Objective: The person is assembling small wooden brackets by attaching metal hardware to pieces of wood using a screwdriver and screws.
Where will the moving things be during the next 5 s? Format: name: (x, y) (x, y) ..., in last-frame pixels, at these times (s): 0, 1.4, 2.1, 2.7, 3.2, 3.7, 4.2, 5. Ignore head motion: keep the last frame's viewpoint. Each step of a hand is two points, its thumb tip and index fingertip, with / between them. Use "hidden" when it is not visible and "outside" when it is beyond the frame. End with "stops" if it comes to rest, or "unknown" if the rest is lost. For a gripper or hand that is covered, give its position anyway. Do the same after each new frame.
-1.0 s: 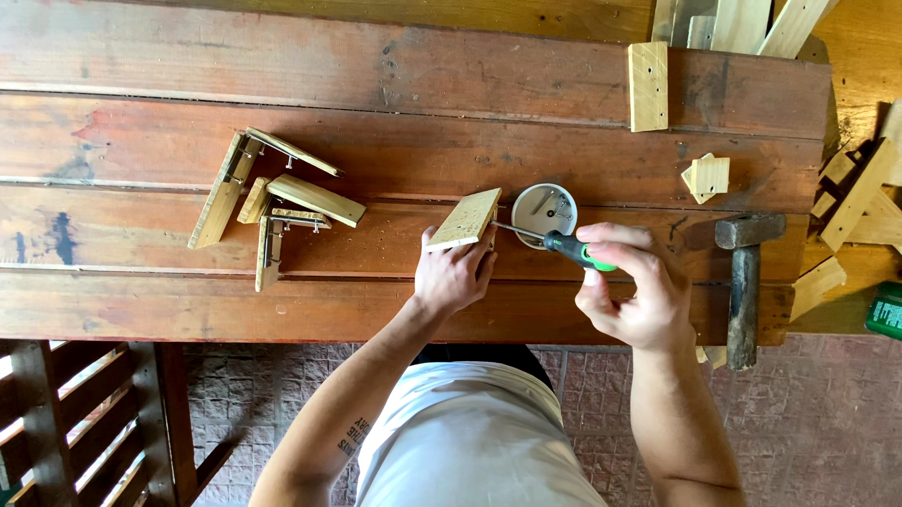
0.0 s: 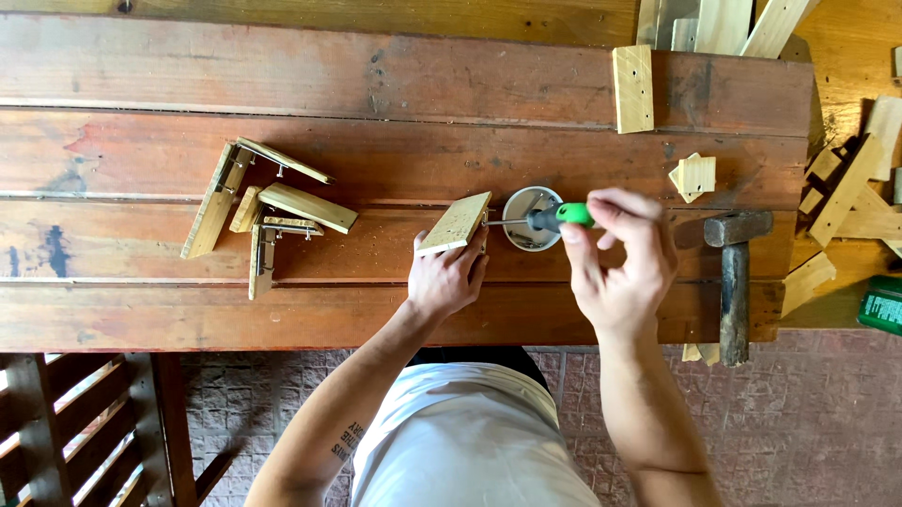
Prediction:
screwdriver with green and black handle: (544, 220) (550, 224) (549, 229) (552, 252) (571, 281) (584, 251) (596, 238) (596, 238)
L-shaped wooden bracket with metal brace: (458, 225) (458, 224) (456, 224) (456, 223) (453, 226) (437, 251) (445, 232) (370, 248)
left hand: (486, 255)/(491, 226) (487, 255)/(492, 227) (485, 254)/(492, 227) (487, 256)/(491, 229) (485, 265)/(488, 241) (468, 319)/(458, 319) (442, 263)/(444, 229) (353, 290)/(355, 243)
right hand: (560, 216)/(572, 190) (556, 230)/(574, 199) (551, 240)/(589, 226) (540, 254)/(585, 230) (541, 302)/(580, 313) (559, 281)/(584, 280) (457, 267)/(475, 249) (390, 254)/(391, 240)

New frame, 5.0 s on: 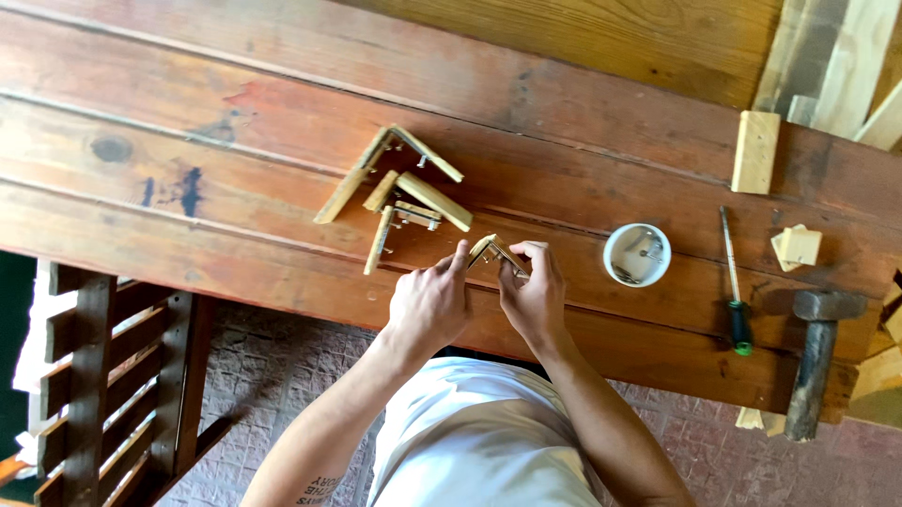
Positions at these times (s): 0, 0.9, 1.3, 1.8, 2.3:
L-shaped wooden bracket with metal brace: (483, 252) (423, 239) (418, 256) (425, 266) (425, 266)
left hand: (457, 288)/(465, 245) (404, 281)/(411, 251) (458, 289)/(458, 258) (565, 338)/(557, 274) (498, 298)/(513, 242)
right hand: (502, 262)/(511, 249) (442, 254)/(451, 239) (502, 286)/(518, 267) (570, 325)/(599, 279) (679, 340)/(659, 285)

